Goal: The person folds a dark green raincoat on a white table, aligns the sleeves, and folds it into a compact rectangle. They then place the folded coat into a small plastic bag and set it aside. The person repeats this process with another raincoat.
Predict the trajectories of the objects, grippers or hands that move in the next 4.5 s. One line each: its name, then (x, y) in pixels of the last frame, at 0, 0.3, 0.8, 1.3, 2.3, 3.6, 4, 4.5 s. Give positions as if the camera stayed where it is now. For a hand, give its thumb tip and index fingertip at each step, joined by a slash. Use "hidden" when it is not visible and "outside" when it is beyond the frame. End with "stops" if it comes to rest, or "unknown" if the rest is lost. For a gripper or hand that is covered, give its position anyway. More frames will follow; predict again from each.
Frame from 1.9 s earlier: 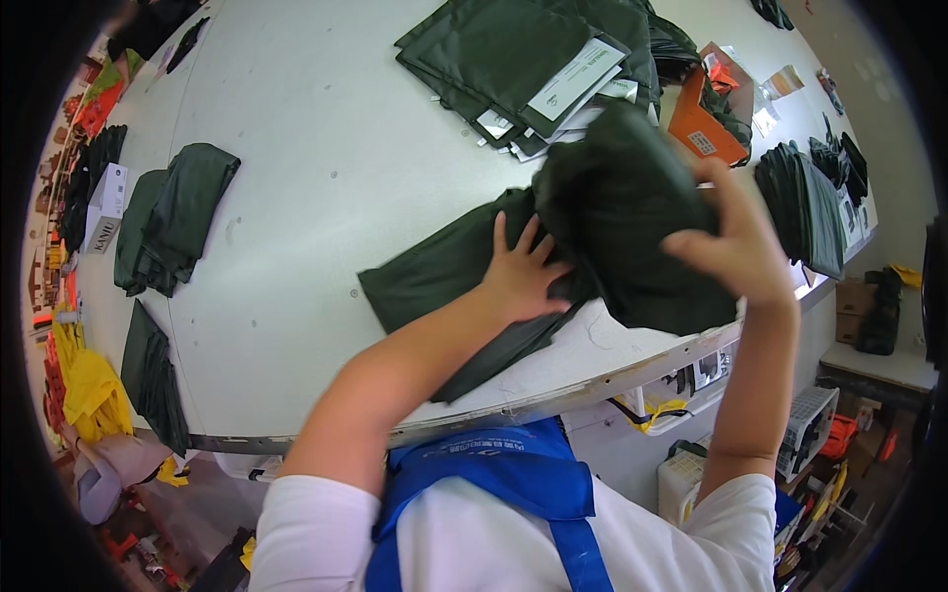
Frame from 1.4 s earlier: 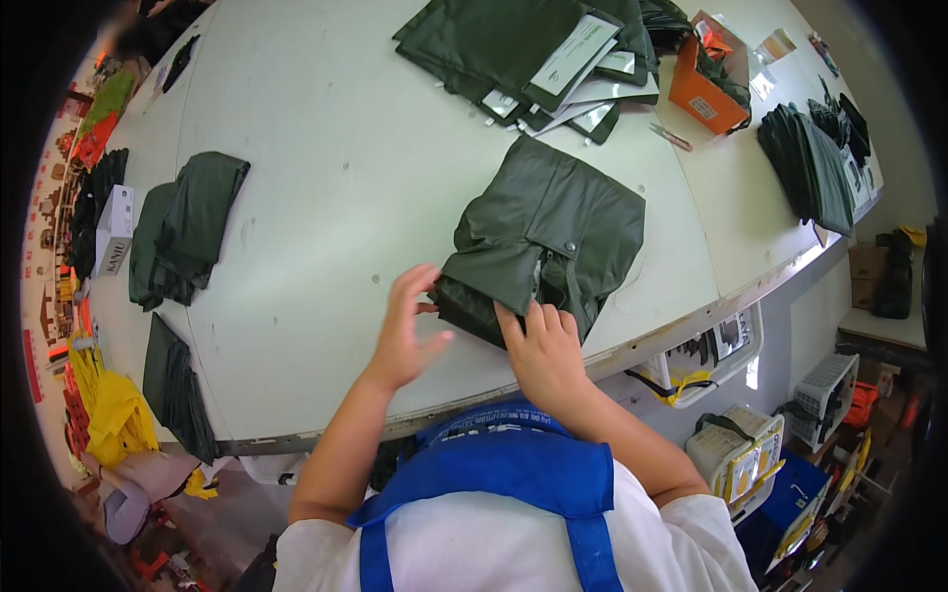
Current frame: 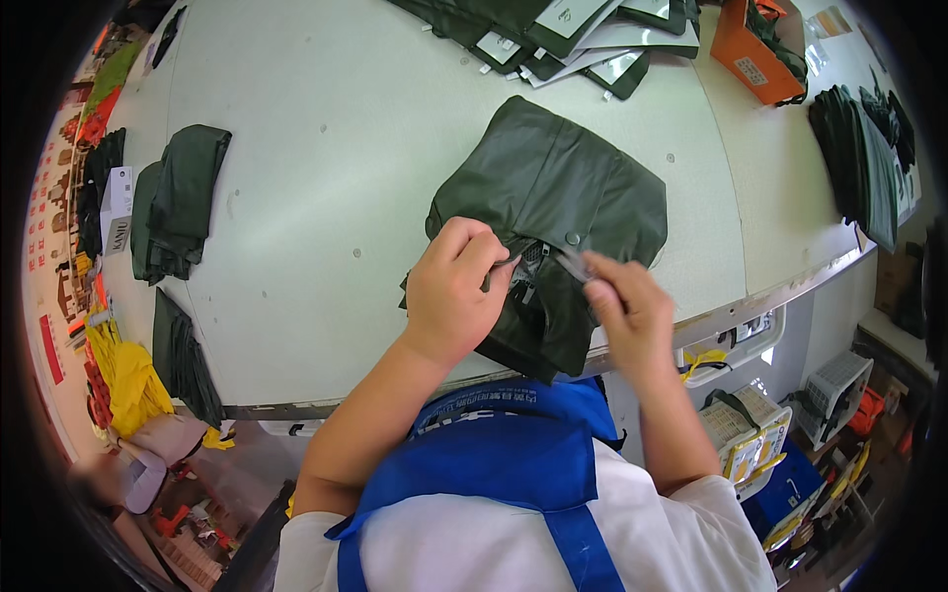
dark green raincoat: (545, 222) (542, 224) (541, 223) (545, 225) (542, 226) (495, 270) (480, 284) (505, 277)
thread snips: (578, 266) (560, 266) (556, 264) (557, 267) (541, 264) (689, 243) stops
left hand: (501, 261)/(499, 257) (503, 266)/(502, 269) (503, 267)/(502, 274) (500, 245)/(483, 247) (499, 244)/(479, 249) (446, 332)/(429, 304) (500, 414)/(520, 395) (494, 378)/(504, 349)
right hand: (596, 274)/(597, 250) (563, 282)/(576, 261) (557, 278)/(567, 261) (551, 285)/(567, 264) (540, 278)/(551, 260) (535, 378)/(534, 346) (511, 375)/(497, 333) (532, 393)/(513, 364)

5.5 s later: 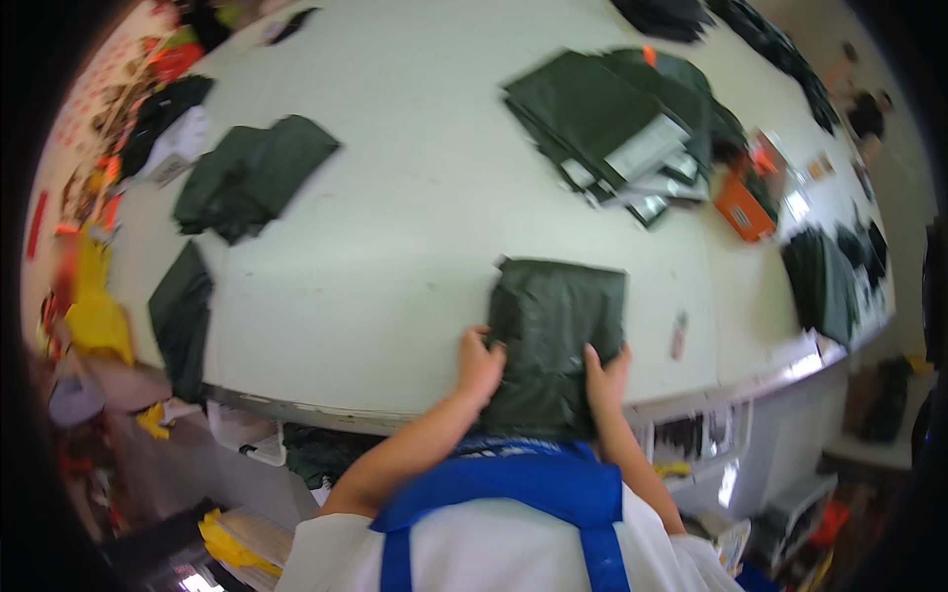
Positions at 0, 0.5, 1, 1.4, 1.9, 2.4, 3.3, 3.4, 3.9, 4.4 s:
dark green raincoat: (552, 343) (567, 325) (544, 351) (632, 359) (633, 356) (555, 325) (479, 370) (483, 363) (511, 408) (496, 385)
green printed packaging bag: (595, 115) (595, 115) (595, 115) (595, 115) (595, 122) (421, 322) (389, 318) (387, 310) (359, 319) (463, 246)
left hand: (498, 342)/(484, 331) (545, 366)/(538, 349) (540, 387)/(548, 376) (577, 244)/(591, 234) (577, 190)/(585, 184) (454, 391)/(457, 374) (406, 389)/(413, 362) (409, 391)/(409, 368) (450, 349)/(449, 342) (426, 355)/(405, 322)
right hand: (593, 350)/(616, 342) (603, 326)/(602, 294) (537, 415)/(578, 347) (613, 393)/(663, 351) (619, 391)/(667, 354) (562, 368)/(598, 301) (514, 392)/(477, 331) (510, 386)/(491, 315) (468, 378)/(454, 324) (473, 333)/(482, 292)

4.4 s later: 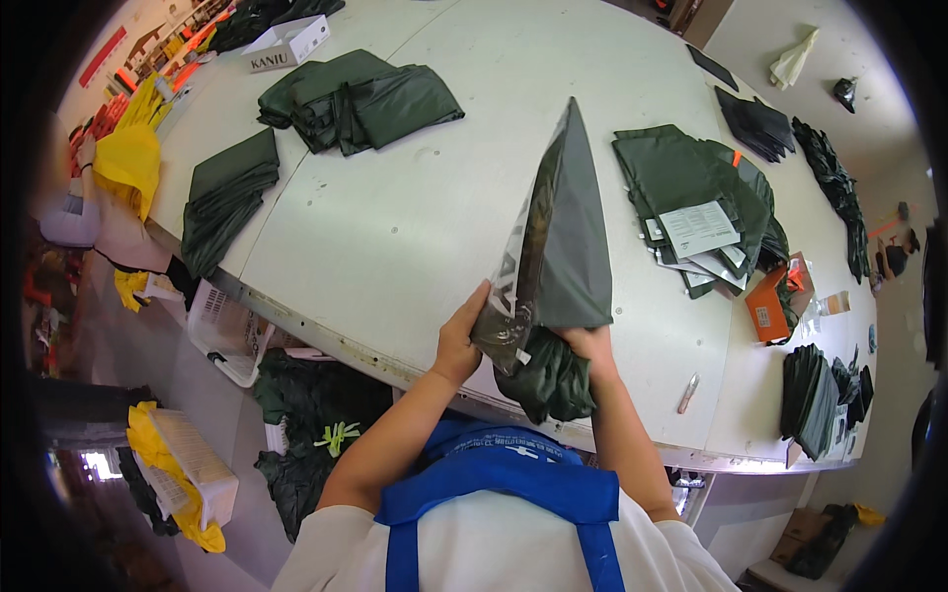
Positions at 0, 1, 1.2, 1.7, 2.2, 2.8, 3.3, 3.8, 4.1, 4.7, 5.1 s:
dark green raincoat: (545, 373) (538, 388) (542, 388) (530, 395) (529, 383) (546, 387) (510, 401) (520, 406) (525, 406) (509, 342) (530, 361)
green printed packaging bag: (555, 244) (521, 297) (525, 303) (537, 302) (526, 295) (525, 293) (510, 310) (511, 318) (532, 327) (567, 378) (579, 402)
left hand: (489, 326)/(488, 287) (520, 369)/(518, 350) (523, 375)/(515, 349) (518, 372)/(514, 344) (515, 365)/(488, 321) (521, 376)/(523, 366) (501, 380)/(486, 353) (488, 399)/(474, 346) (481, 385)/(476, 353) (500, 317)/(501, 318) (523, 332)/(528, 345)
right hand: (546, 318)/(560, 288) (540, 336)/(544, 298) (539, 322)/(543, 287) (520, 329)/(527, 293) (500, 299)/(513, 267) (496, 301)/(507, 269) (472, 319)/(485, 282) (565, 346)/(582, 338) (567, 366)/(572, 368) (553, 311)/(562, 283) (558, 356)/(563, 306)

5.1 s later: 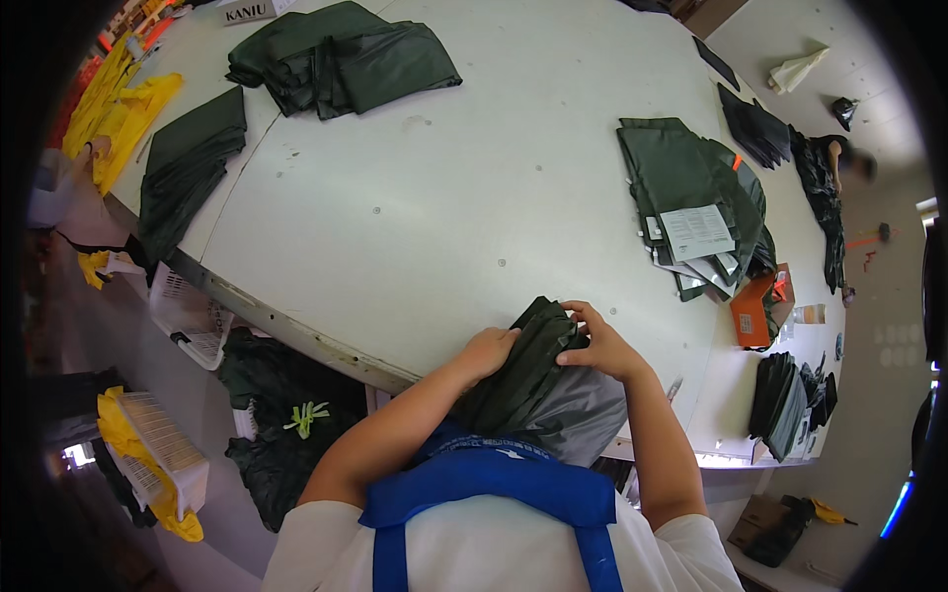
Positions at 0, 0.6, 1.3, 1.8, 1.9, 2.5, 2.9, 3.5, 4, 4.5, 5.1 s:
dark green raincoat: (521, 363) (534, 368) (535, 371) (529, 382) (527, 381) (512, 360) (513, 353) (530, 314) hidden hidden (539, 316)
green printed packaging bag: (570, 407) (578, 399) (579, 406) (578, 401) (576, 395) (555, 375) (565, 359) (568, 349) stops
left hand: (514, 330)/(516, 341) (534, 357)/(540, 361) (528, 325)/(520, 317) (524, 329)/(518, 330) (517, 328)/(513, 327) (476, 331)/(470, 322) (476, 374)/(486, 370) (484, 357)/(481, 340) (516, 348)/(516, 337) (518, 340)/(517, 327) (504, 364)/(499, 355)
right hand: (556, 364)/(560, 308) (566, 360)/(557, 319) (568, 339)/(570, 316) (532, 326)/(555, 297) (527, 327)/(548, 300) (539, 311)/(550, 301) (528, 408)/(526, 371) (505, 373)/(507, 337) (504, 364)/(504, 328) (490, 407)/(489, 401) (516, 373)/(515, 369)

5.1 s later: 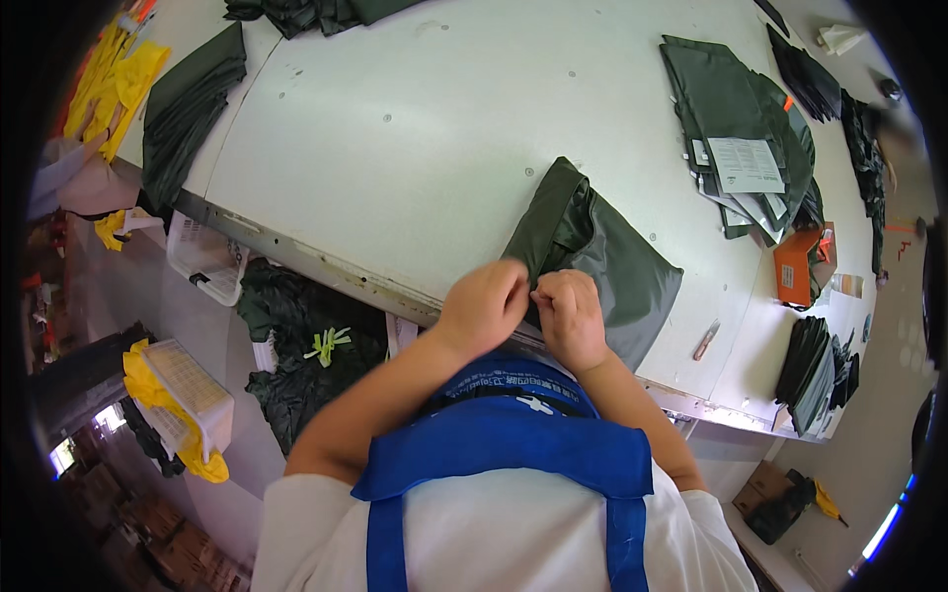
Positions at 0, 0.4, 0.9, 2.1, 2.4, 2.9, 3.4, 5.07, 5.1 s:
green printed packaging bag: (600, 269) (595, 261) (565, 290) (585, 282) (575, 297) (700, 403) (636, 519) hidden hidden
left hand: (529, 287)/(523, 277) (525, 309)/(515, 306) (500, 317)/(490, 314) (544, 253)/(516, 232) (542, 257)/(519, 231) (679, 472)/(704, 412) (610, 480)/(623, 469) (411, 487)/(419, 483) (408, 495)/(416, 492)
right hand: (542, 299)/(541, 294) (545, 283)/(545, 278) (555, 226)/(566, 200) (553, 305)/(558, 293) (573, 217)/(582, 209) (672, 439)/(726, 406) (640, 540)/(646, 537) (399, 392)/(421, 394) (387, 393)/(407, 395)

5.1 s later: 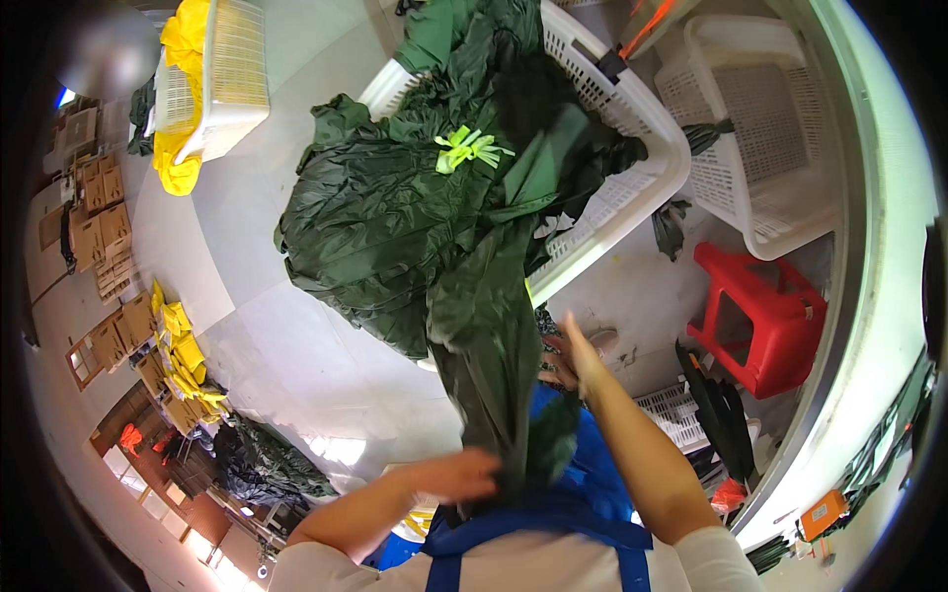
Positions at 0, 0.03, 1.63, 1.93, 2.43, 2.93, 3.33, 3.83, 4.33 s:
left hand: (492, 474)/(500, 469) (491, 495)/(499, 491) unknown
right hand: (562, 317)/(556, 327) (548, 304)/(542, 313) unknown

